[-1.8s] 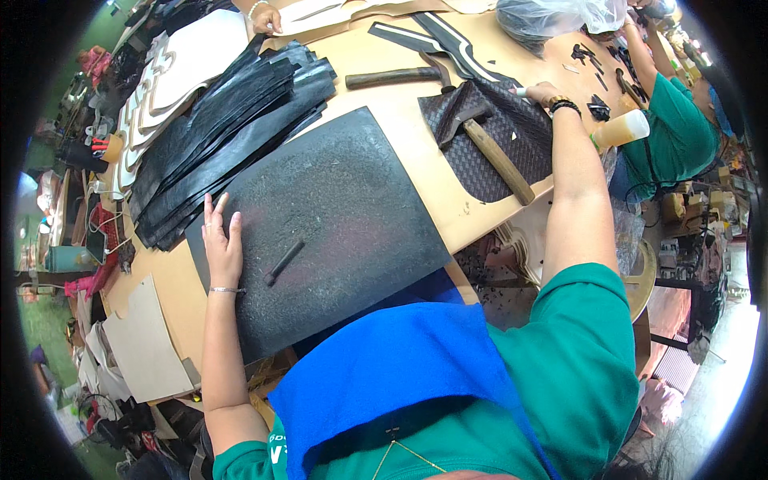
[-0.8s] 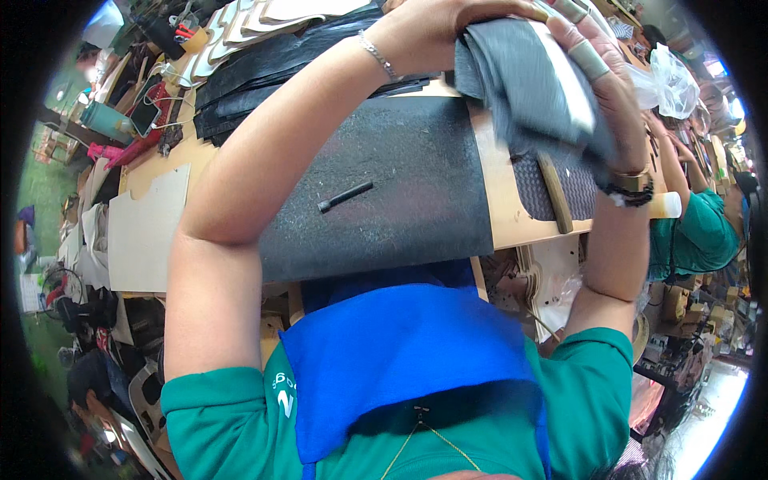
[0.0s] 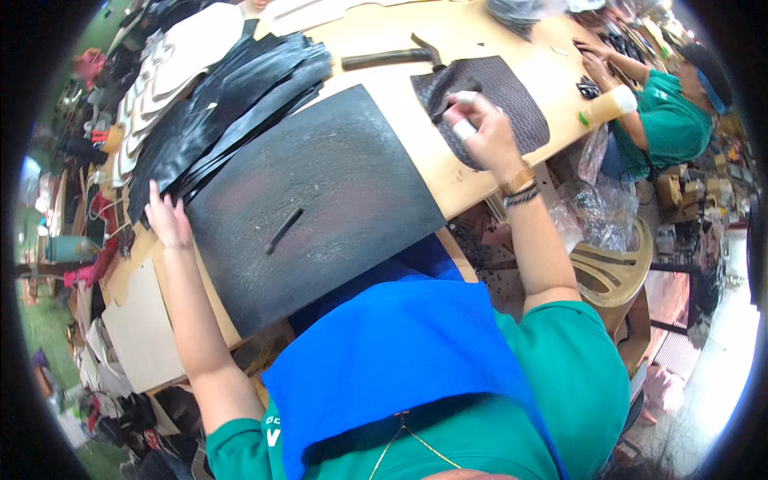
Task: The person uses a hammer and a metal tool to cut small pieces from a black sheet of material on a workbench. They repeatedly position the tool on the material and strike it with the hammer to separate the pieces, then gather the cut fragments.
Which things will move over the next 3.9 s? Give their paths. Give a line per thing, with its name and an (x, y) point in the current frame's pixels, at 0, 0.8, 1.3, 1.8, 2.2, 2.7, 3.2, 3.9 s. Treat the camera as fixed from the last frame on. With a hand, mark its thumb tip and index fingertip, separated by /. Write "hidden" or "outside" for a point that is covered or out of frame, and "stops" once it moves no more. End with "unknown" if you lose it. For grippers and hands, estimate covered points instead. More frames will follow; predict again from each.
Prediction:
metal punch tool: (284, 229) (268, 224) (283, 230) (284, 227) (277, 222) (286, 171) (151, 323) (187, 286)
left hand: (155, 181)/(153, 183) (259, 233)/(256, 225) (282, 235)/(273, 230) (284, 232)/(273, 227) (279, 229)/(270, 226) (289, 174)/(280, 170) (165, 308)/(152, 317) (189, 275)/(194, 271)
right hand: (446, 121)/(450, 104) (532, 85)/(546, 87) (536, 85)/(550, 91) (536, 86)/(547, 92) (517, 77)/(525, 74) (443, 143)/(451, 124) (451, 135)/(458, 122) (489, 105)/(506, 91)

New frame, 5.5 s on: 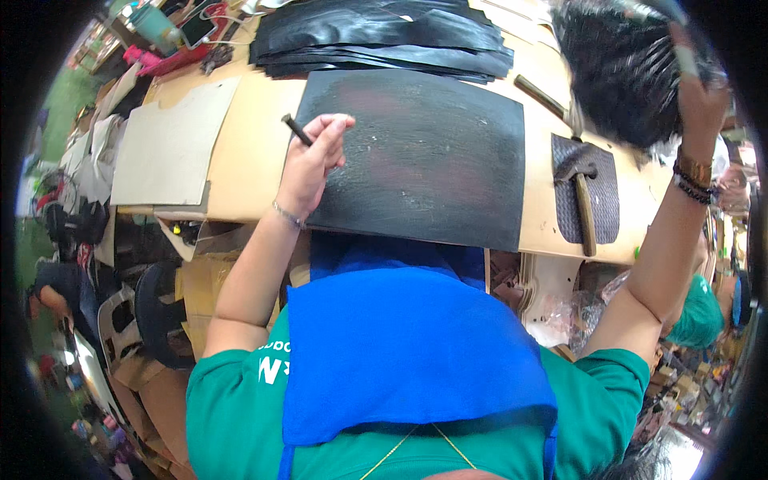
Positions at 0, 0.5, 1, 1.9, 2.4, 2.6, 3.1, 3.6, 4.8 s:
metal punch tool: (299, 132) hidden hidden hidden hidden hidden hidden hidden (398, 154)
wooden-handled hammer: (583, 204) (583, 204) (583, 204) (583, 204) (583, 204) (583, 204) (583, 204) (583, 204) (496, 230)
clear plastic bag of black strips: (624, 74) (317, 36) (231, 109) (205, 105) (249, 111) (255, 104) (259, 114) stops
handful of small black strips: hidden hidden hidden hidden (402, 97) (457, 103) (452, 120) stops
small black leather strip: hidden hidden hidden hidden hidden hidden (444, 209) (433, 194) (457, 206)
left hand: (338, 122)/(353, 124) (209, 55)/(256, 33) (152, 100)/(161, 98) unknown
right hand: (668, 46)/(678, 43) (423, 2)/outside (435, 101)/(434, 92) (265, 124)/(264, 83) (392, 108)/(396, 76) (454, 122)/(467, 100) (451, 210)/(467, 160) (497, 200)/(513, 163) (498, 258)/(506, 238)

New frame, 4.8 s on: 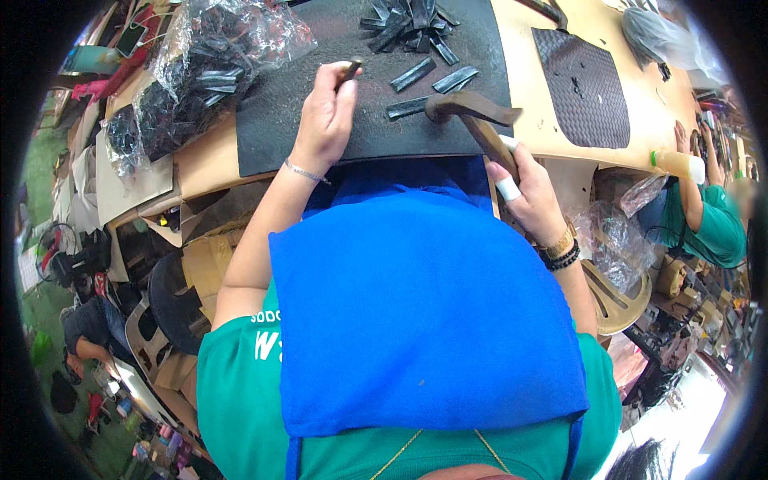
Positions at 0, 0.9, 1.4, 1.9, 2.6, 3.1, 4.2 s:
metal punch tool: (349, 72) (372, 78) (402, 78) (408, 85) (408, 83) (417, 83) (413, 80)
wooden-handled hammer: (482, 132) (491, 116) (491, 116) (490, 117) (489, 115) (495, 109) (557, 55)
left hand: (359, 83)/(354, 68) (371, 77)/(371, 51) (399, 86)/(406, 69) (405, 92)/(413, 75) (406, 93)/(414, 74) (414, 95)/(420, 79) (414, 89)/(414, 79)
right hand: (491, 163)/(498, 141) (493, 150)/(502, 131) (492, 148)/(501, 131) (491, 149)/(499, 132) (491, 148)/(499, 131) (494, 143)/(503, 136) (542, 96)/(548, 79)

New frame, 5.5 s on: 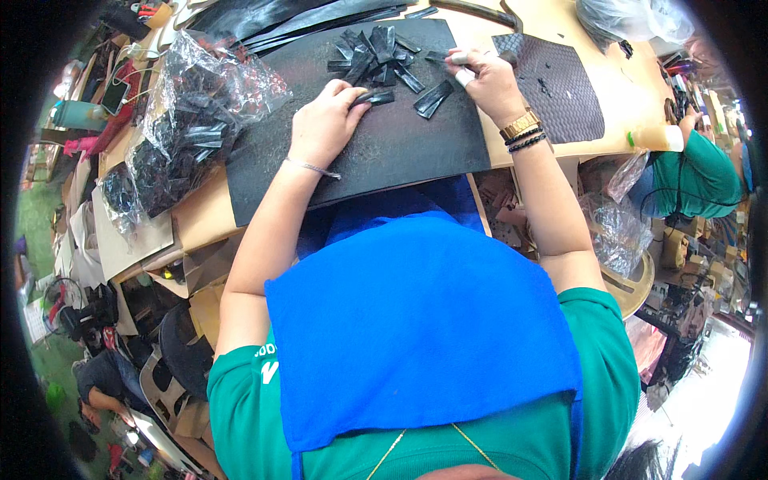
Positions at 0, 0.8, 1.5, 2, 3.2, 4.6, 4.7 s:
metal punch tool: hidden (352, 108) (357, 112) (390, 108) (415, 118) (369, 115) (362, 90)
wooden-handled hammer: hidden hidden (513, 104) (511, 89) (648, 138) (470, 154) (470, 152)
small black leather strip: (376, 97) (384, 112) (405, 144) stops
left hand: (367, 107)/(362, 94) (366, 112)/(356, 101) (347, 105)/(354, 88) (393, 119)/(395, 93) (415, 133)/(416, 119) (375, 116)/(371, 102) (364, 101)/(365, 89)
right hand: (450, 68)/(448, 57) (448, 71)/(446, 57) (449, 132)/(448, 118) (515, 110)/(530, 96) (558, 179)/(556, 144) (479, 185)/(486, 166) (479, 185)/(487, 170)

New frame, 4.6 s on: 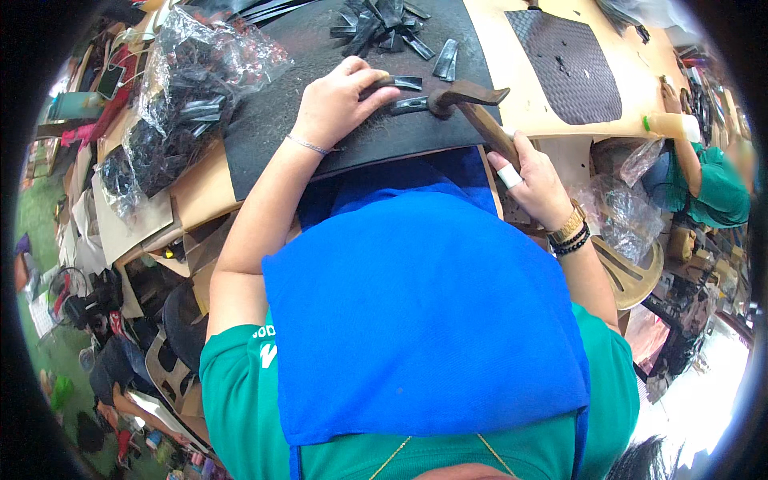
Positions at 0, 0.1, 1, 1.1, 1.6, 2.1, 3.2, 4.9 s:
metal punch tool: (377, 83) (369, 57) (393, 55) (393, 55) (397, 56) (398, 60) (329, 49) hidden
wooden-handled hammer: (484, 125) (484, 123) (486, 121) (486, 121) (487, 121) (469, 44) (537, 62) hidden
handful of small black strips: (379, 23) (379, 23) (379, 23) (379, 23) (379, 23) (379, 23) (379, 23) (311, 39)
left hand: (383, 83)/(378, 70) (371, 68)/(372, 56) (392, 62)/(392, 48) (393, 63)/(392, 48) (397, 65)/(395, 51) (402, 69)/(398, 57) (328, 38)/(334, 31) (351, 61)/(330, 36)
right hand: (493, 158)/(500, 139) (493, 158)/(501, 143) (493, 157)/(505, 149) (493, 157)/(505, 149) (494, 157)/(505, 149) (494, 86)/(497, 62) (537, 80)/(552, 65) outside

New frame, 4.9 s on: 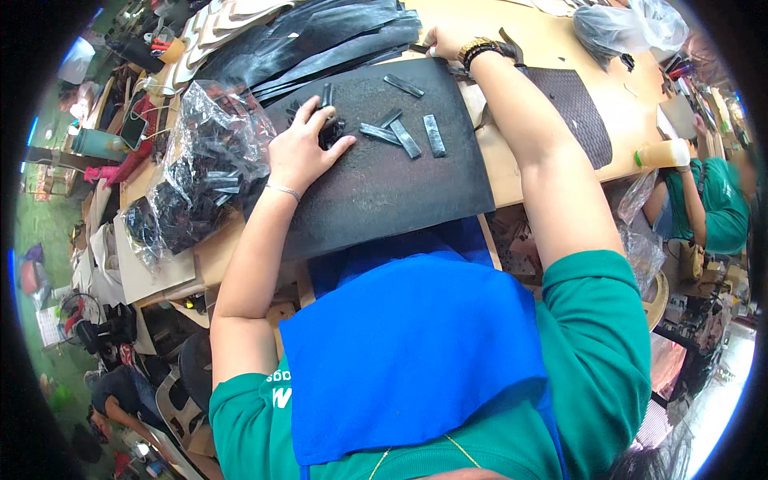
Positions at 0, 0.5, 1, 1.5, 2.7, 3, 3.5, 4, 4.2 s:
metal punch tool: hidden hidden (340, 130) (386, 137) (393, 141) (397, 140) (402, 140) stops
wooden-handled hammer: hidden (522, 142) (522, 142) (517, 127) (533, 125) (535, 127) (463, 136) (462, 136) (565, 102)
small black leather strip: (406, 139) (403, 149) (400, 172) stops
left hand: (355, 141)/(336, 115) (402, 156)/(404, 139) (340, 142)/(346, 134) (388, 145)/(391, 128) (396, 149)/(398, 132) (400, 151)/(401, 135) stops
right hand: (429, 52)/(423, 41) (410, 100)/(410, 88) (439, 161)/(433, 145) (520, 153)/(535, 128) (539, 153)/(542, 134) (542, 155)/(537, 139) (480, 180)/(487, 150) (480, 184)/(488, 156) (510, 161)/(519, 131)

